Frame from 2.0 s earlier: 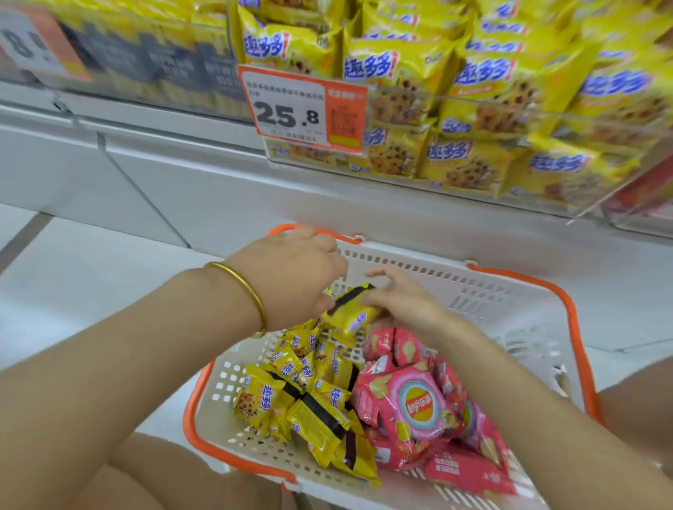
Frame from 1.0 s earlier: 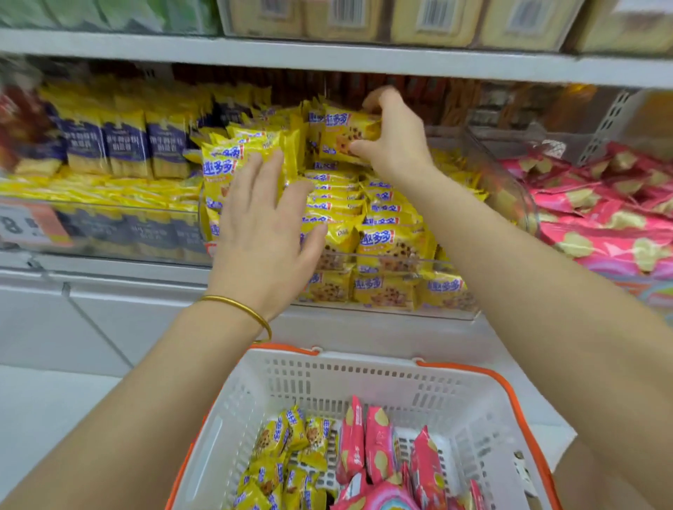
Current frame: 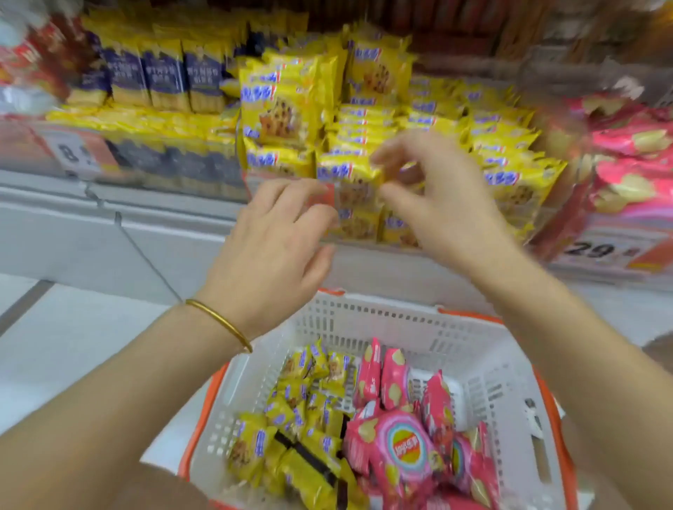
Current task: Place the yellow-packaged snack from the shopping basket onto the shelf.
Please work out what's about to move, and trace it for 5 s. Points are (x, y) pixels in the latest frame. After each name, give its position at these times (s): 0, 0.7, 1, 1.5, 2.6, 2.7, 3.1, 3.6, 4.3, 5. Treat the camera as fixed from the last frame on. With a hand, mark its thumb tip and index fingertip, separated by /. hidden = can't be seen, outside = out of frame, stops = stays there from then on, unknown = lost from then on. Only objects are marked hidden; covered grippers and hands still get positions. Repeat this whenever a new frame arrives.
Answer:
yellow cookie packet: (318, 360) (312, 364) (318, 356) (360, 304) (364, 76) (365, 76) (374, 75) stops
yellow cookie packet: (322, 443) (322, 443) (322, 443) (322, 443) (322, 443) (322, 443) (322, 443) (322, 443) (328, 465) (374, 326)
left hand: (328, 240)/(324, 222) (292, 335)/(291, 314) (285, 333)/(286, 309) (355, 302)/(358, 274) (335, 148)/(328, 125) (333, 150)/(326, 127) (324, 188)/(323, 169) (282, 334)/(280, 320) (321, 341)/(325, 322) (376, 311)/(367, 288)
right hand: (388, 187)/(367, 162) (314, 390)/(312, 366) (328, 375)/(320, 361) (383, 303)/(378, 294) (367, 78)/(373, 43) (372, 86)/(374, 41) (397, 144)/(380, 105) (306, 416)/(317, 408) (317, 445)/(318, 425) (387, 282)/(388, 282)

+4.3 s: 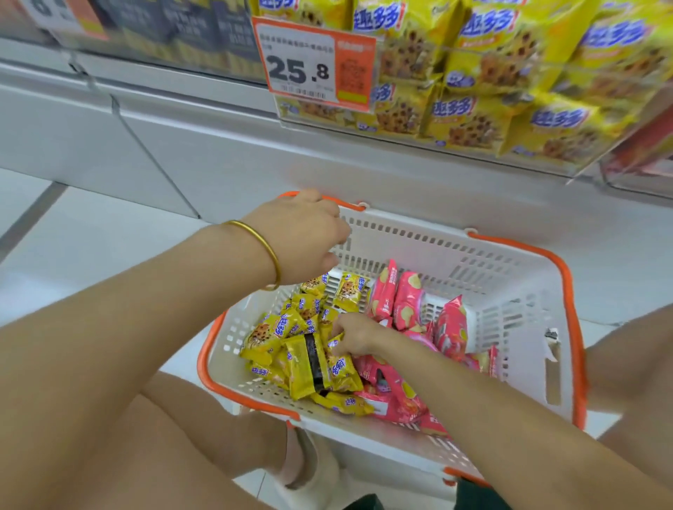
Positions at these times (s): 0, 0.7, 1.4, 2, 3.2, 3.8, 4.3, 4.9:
yellow cookie packet: (341, 367) (410, 232) outside outside stops
yellow cookie packet: hidden hidden hidden hidden (346, 274) outside outside outside
left hand: (344, 248)/(349, 229) (414, 215)/(404, 190) outside outside (334, 241)/(341, 215) outside outside outside
right hand: (331, 350)/(332, 333) (433, 179)/(433, 181) outside outside (356, 281)/(362, 272) outside outside outside

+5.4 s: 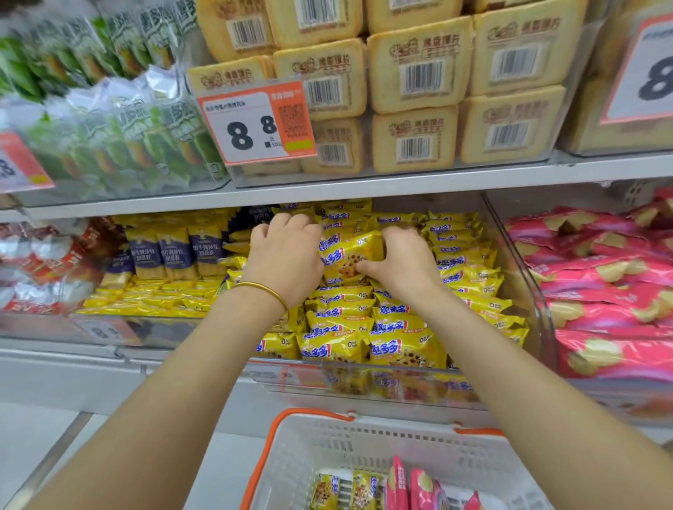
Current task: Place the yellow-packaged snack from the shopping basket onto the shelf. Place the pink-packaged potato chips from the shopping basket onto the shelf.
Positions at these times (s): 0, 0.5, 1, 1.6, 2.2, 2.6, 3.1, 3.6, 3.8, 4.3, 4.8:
pink Lay's chip bag: outside outside outside outside outside outside (603, 211) (540, 193) (532, 194) (548, 198) (543, 195)
left hand: (315, 245)/(323, 215) (332, 256)/(329, 224) (325, 449)/(329, 433) (319, 509)/(327, 483) outside/(468, 484) (660, 420)/(630, 422) (571, 271)/(532, 249) (541, 281)/(532, 257) (543, 280)/(535, 248) (568, 295)/(554, 262) (426, 500)/(430, 489)
right hand: (351, 260)/(377, 245) (347, 270)/(379, 233) (369, 412)/(368, 406) outside (471, 497)/(499, 485) outside (603, 207)/(634, 204) (547, 195)/(582, 162) (540, 208)/(572, 174) (572, 217)/(597, 198) outside/(461, 498)

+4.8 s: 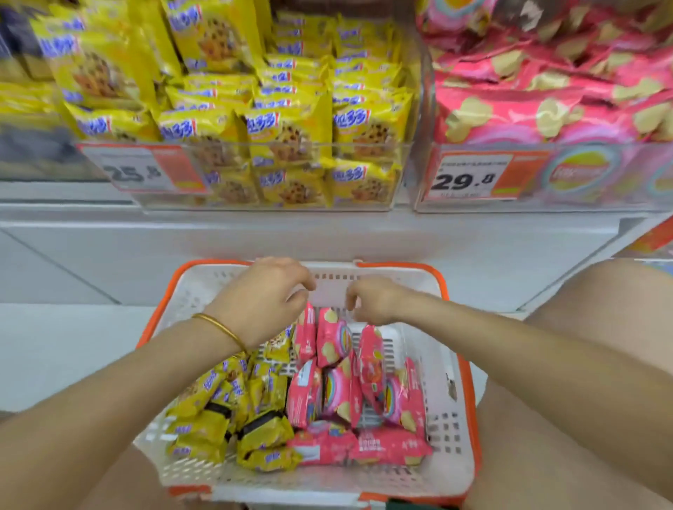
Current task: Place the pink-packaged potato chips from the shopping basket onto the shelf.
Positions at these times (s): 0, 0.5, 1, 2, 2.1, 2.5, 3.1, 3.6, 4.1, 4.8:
pink Lay's chip bag: (371, 363) (366, 350) (392, 296) (501, 183) (532, 167) (601, 72) outside outside outside outside
left hand: (308, 284)/(317, 285) (317, 307)/(324, 290) (379, 359)/(380, 256) (477, 172)/(469, 114) (510, 149)/(520, 47) (579, 53)/(544, 28) (505, 33)/outside (479, 33)/outside (462, 37)/outside (502, 62)/(509, 53)
right hand: (355, 312)/(351, 306) (376, 326)/(370, 327) (422, 288)/(404, 287) (627, 76)/(619, 16) (598, 109)/(582, 10) outside/(618, 68) outside outside (568, 2)/outside (590, 55)/(590, 4)

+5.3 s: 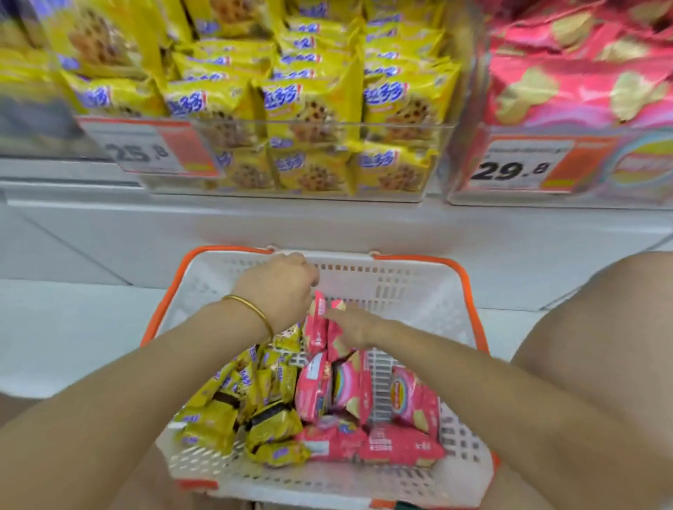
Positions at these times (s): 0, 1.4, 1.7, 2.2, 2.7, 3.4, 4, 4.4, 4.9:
pink Lay's chip bag: (340, 331) (514, 184) outside outside outside outside outside stops
pink Lay's chip bag: (351, 387) (351, 387) (351, 387) (351, 387) (351, 387) (351, 387) (351, 387) (359, 382) (371, 335)
left hand: (307, 281)/(316, 275) (569, 192)/(534, 118) outside outside (573, 4)/outside (581, 5)/outside (414, 241)/(415, 245) (310, 312)/(321, 308) (335, 314)/(321, 297)
right hand: (341, 341)/(328, 315) outside/(638, 112) outside outside outside outside (444, 239)/(422, 231) (358, 363)/(379, 334) (382, 336)/(383, 317)

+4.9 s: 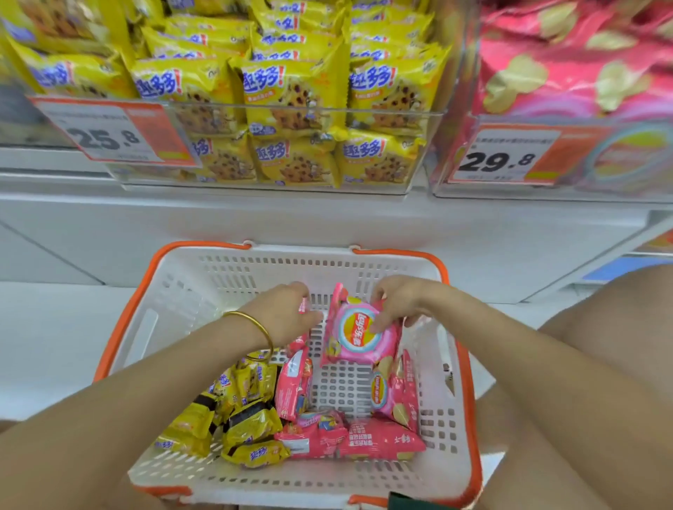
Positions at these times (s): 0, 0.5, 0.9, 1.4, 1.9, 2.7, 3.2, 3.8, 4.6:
pink Lay's chip bag: (360, 330) (416, 249) (638, 130) outside outside outside outside outside outside
pink Lay's chip bag: (394, 389) (394, 389) (394, 389) (394, 389) (394, 389) (394, 389) (394, 389) (394, 389) (386, 347)
left hand: (323, 310)/(308, 292) (391, 237)/(375, 217) (589, 10)/(509, 17) outside outside outside outside (412, 269)/(415, 263) (347, 316)/(324, 291)
right hand: (371, 331)/(371, 312) (462, 241)/(431, 224) (593, 157)/(615, 145) outside outside outside outside (443, 238)/(425, 226) (403, 325)/(395, 311)

